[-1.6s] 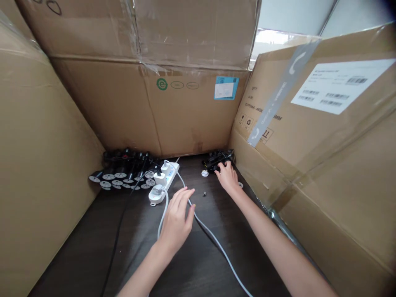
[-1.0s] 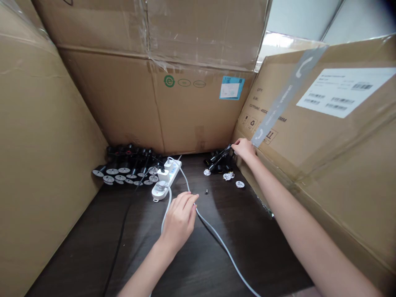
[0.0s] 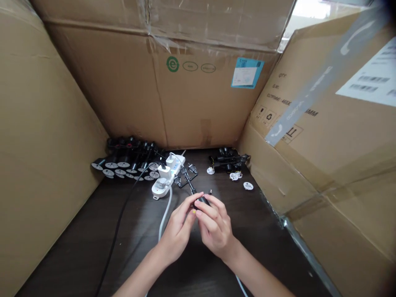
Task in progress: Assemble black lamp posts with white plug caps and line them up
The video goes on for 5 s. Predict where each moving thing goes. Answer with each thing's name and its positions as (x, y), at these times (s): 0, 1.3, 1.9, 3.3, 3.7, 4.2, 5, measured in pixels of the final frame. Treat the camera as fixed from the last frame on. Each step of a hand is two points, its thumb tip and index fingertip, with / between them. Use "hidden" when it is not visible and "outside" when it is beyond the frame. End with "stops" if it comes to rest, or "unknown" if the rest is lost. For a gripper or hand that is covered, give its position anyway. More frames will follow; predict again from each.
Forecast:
left hand: (195, 210)/(202, 195) (190, 202)/(193, 187) (192, 201)/(195, 188) (201, 214)/(201, 190) (201, 218)/(201, 191) (202, 214)/(202, 191) (201, 212)/(200, 191)
right hand: (201, 217)/(195, 214) (202, 211)/(201, 214) (207, 212)/(198, 207) (208, 212)/(213, 209) (207, 211)/(211, 212) (209, 210)/(210, 211) (207, 212)/(203, 204)

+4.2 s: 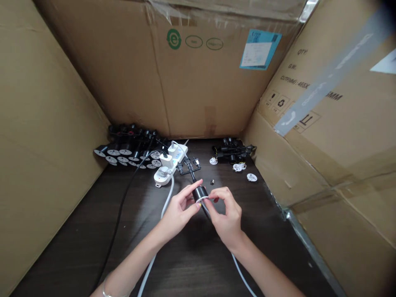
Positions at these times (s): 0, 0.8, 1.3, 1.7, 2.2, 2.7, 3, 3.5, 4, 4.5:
left hand: (203, 203)/(203, 181) (201, 201)/(202, 180) (200, 200)/(202, 180) (200, 200)/(202, 181) (198, 201)/(203, 183) (199, 201)/(201, 183) (199, 201)/(201, 185) (199, 201)/(202, 184) (202, 205)/(205, 188) (204, 205)/(206, 189)
right hand: (210, 199)/(211, 200) (208, 201)/(204, 193) (206, 198)/(200, 184) (206, 200)/(200, 188) (205, 203)/(202, 192) (207, 199)/(203, 187) (207, 200)/(203, 187) (207, 200)/(204, 190) (211, 201)/(200, 194) (212, 201)/(202, 194)

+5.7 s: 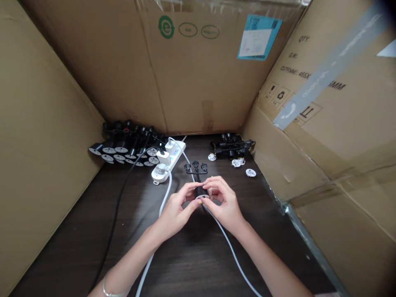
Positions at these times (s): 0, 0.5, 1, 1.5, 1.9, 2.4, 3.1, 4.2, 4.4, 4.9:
left hand: (201, 200)/(203, 185) (196, 198)/(199, 185) (195, 200)/(198, 185) (196, 202)/(197, 182) (190, 200)/(198, 186) (192, 202)/(201, 190) (192, 197)/(198, 184) (192, 200)/(199, 185) (191, 200)/(198, 185) (194, 203)/(200, 189)
right hand: (203, 198)/(204, 191) (204, 200)/(201, 188) (205, 199)/(200, 187) (210, 198)/(203, 187) (205, 202)/(201, 188) (203, 203)/(199, 187) (202, 201)/(200, 180) (208, 202)/(200, 181) (207, 201)/(201, 180) (208, 204)/(202, 184)

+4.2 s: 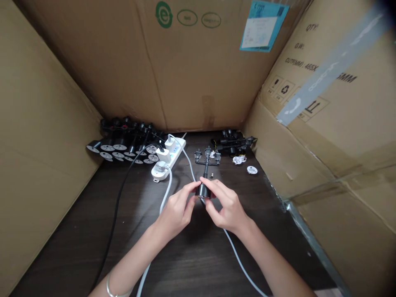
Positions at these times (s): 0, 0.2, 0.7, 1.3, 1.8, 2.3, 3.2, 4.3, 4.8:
black three-lantern lamp post with wired white cap: (205, 177) (206, 177) (206, 182) (201, 185) (202, 190) (201, 186) (201, 186) (200, 178) (200, 176)
left hand: (193, 198)/(199, 183) (192, 198)/(199, 183) (194, 201)/(200, 187) (198, 198)/(200, 189) (199, 198)/(200, 192) (200, 198)/(200, 188) (197, 195)/(199, 189) (197, 195)/(201, 181) (192, 195)/(201, 180)
right hand: (209, 200)/(201, 179) (208, 199)/(201, 178) (209, 202)/(203, 182) (207, 201)/(199, 187) (208, 200)/(201, 189) (207, 200)/(201, 184) (205, 201)/(200, 186) (205, 197)/(201, 179) (206, 195)/(200, 181)

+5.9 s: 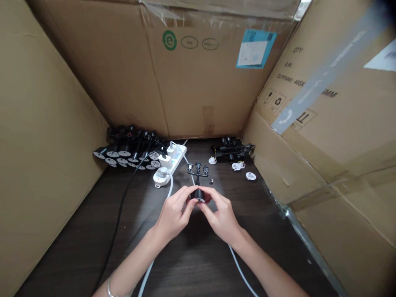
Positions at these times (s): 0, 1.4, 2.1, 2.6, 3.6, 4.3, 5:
black three-lantern lamp post with wired white cap: (199, 185) (202, 185) (202, 186) (201, 187) (202, 184) (114, 135) (126, 143)
left hand: (193, 200)/(199, 188) (203, 210)/(198, 198) (203, 210)/(199, 201) (204, 209)/(199, 199) (204, 209)/(199, 197) (122, 152)/(109, 142) (138, 151)/(135, 144)
right hand: (202, 203)/(198, 190) (210, 210)/(194, 191) (206, 210)/(193, 194) (205, 208)/(193, 191) (204, 206)/(196, 187) (199, 206)/(202, 183) (199, 204)/(198, 185)

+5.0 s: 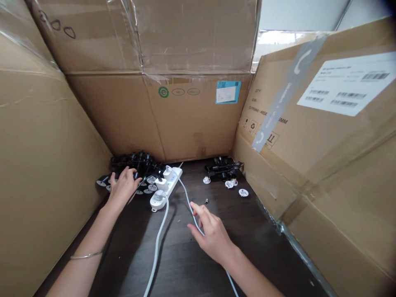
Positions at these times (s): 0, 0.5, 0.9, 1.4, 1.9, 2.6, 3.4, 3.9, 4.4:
black lamp post with yellow wires and white cap: (218, 172) (218, 172) (218, 172) (225, 168) (223, 164) (197, 185) (195, 204) stops
left hand: (139, 177)/(136, 171) (139, 178)/(136, 171) (145, 161)/(141, 149) (215, 177)/(216, 168) (223, 164)/(221, 158) (197, 190)/(192, 177) (195, 217)/(194, 202) (190, 213)/(195, 204) (194, 214)/(195, 209)
right hand: (192, 225)/(191, 205) (192, 225)/(191, 205) (193, 223)/(190, 206) (209, 209)/(201, 204) (211, 209)/(203, 205) (216, 199)/(214, 191) (199, 217)/(196, 199) (205, 210)/(199, 198) (202, 212)/(198, 201)

